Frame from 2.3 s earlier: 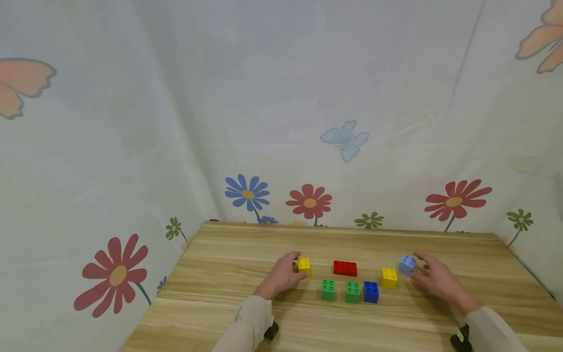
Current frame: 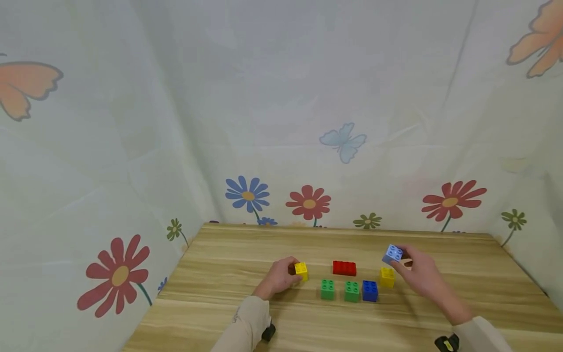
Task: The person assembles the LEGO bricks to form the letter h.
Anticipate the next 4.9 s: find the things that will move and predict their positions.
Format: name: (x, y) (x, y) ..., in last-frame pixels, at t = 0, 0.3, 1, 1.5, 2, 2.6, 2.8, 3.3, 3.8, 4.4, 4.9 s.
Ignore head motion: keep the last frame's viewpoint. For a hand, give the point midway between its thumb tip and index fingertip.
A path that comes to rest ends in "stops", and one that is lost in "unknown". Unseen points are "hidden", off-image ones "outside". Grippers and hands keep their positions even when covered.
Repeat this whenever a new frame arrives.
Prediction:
light blue square brick: (392, 255) (370, 254) (335, 260) (322, 262) (313, 263) (310, 262) (310, 261) (310, 261) (306, 261) stops
right hand: (384, 253) (361, 252) (326, 258) (314, 260) (305, 260) (302, 259) (302, 257) (303, 258) (299, 259) stops

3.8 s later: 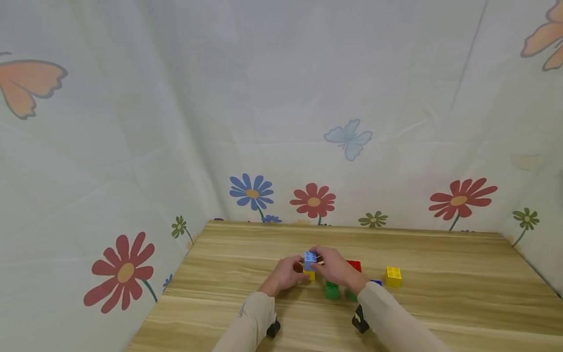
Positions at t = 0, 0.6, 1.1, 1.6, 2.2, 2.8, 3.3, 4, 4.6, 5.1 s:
left hand: (303, 269) (303, 269) (303, 269) (303, 269) (303, 269) (303, 269) (296, 263) (310, 276) (325, 281) (328, 281)
right hand: (303, 257) (301, 258) (301, 259) (301, 259) (301, 259) (304, 255) (326, 250) (367, 256) (384, 263) (384, 271)

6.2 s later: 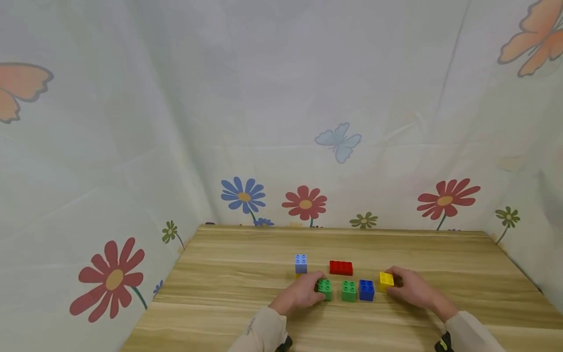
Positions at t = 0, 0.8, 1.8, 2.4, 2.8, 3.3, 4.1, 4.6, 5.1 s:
green square brick: (325, 288) (330, 281) (376, 284) (389, 292) (393, 294) stops
yellow square brick: (386, 281) (390, 292) (393, 305) stops
left hand: (320, 286) (327, 280) (371, 280) (383, 288) (386, 292) (390, 286) stops
right hand: (375, 280) (378, 289) (383, 302) stops

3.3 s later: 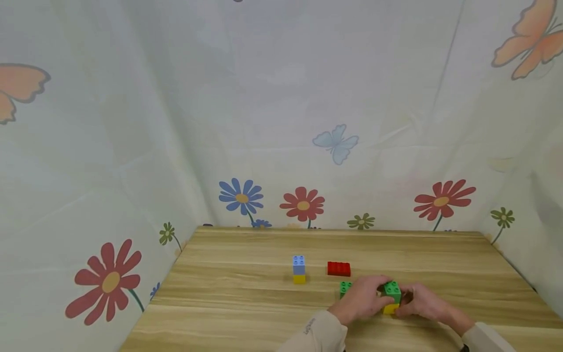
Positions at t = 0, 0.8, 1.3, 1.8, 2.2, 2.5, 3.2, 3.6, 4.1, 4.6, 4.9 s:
green square brick: (392, 292) (393, 290) (394, 291) (395, 292) (397, 291) (398, 289) (402, 287) stops
left hand: (388, 287) (388, 287) (387, 287) (387, 288) (390, 288) (391, 285) (395, 285) (395, 284) (386, 278) (353, 273) (335, 269)
right hand: (382, 301) (384, 303) (383, 302) (383, 301) (384, 300) (386, 298) (388, 295) (389, 295) (392, 294) (404, 283) (402, 275)

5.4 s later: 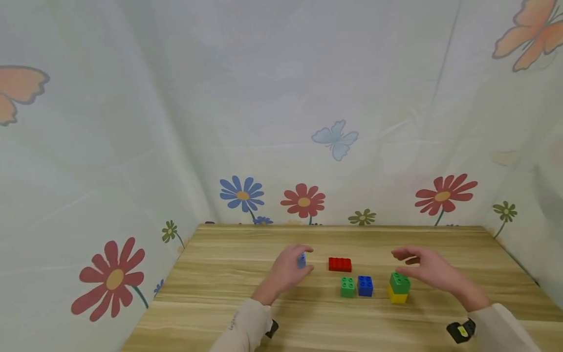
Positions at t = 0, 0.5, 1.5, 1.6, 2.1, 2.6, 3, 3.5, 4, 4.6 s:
yellow square brick: (300, 275) (300, 275) (300, 275) (300, 275) (302, 276) (302, 275) (302, 277) (303, 279) (306, 288) (319, 302)
light blue square brick: (302, 260) (302, 260) (302, 260) (302, 260) (299, 261) (300, 261) (299, 261) (301, 264) (304, 274) (318, 285)
left hand: (308, 256) (296, 254) (294, 257) (294, 257) (295, 260) (295, 261) (294, 262) (296, 269) (299, 278) (313, 290)
right hand: (384, 258) (355, 253) (332, 259) (331, 259) (331, 261) (332, 262) (332, 263) (329, 260) (328, 263) (332, 272)

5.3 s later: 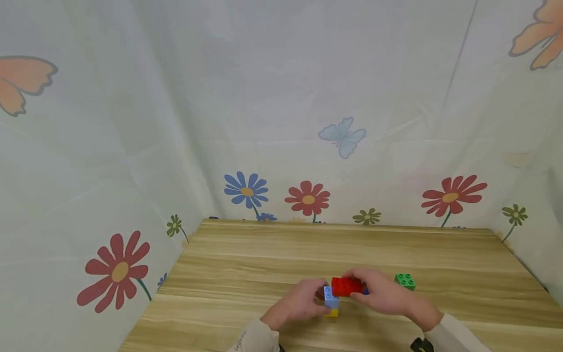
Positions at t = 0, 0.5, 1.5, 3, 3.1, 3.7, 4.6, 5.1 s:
light blue square brick: (331, 297) (336, 308) (340, 305) stops
left hand: (325, 300) (330, 305) (335, 299) (336, 290) stops

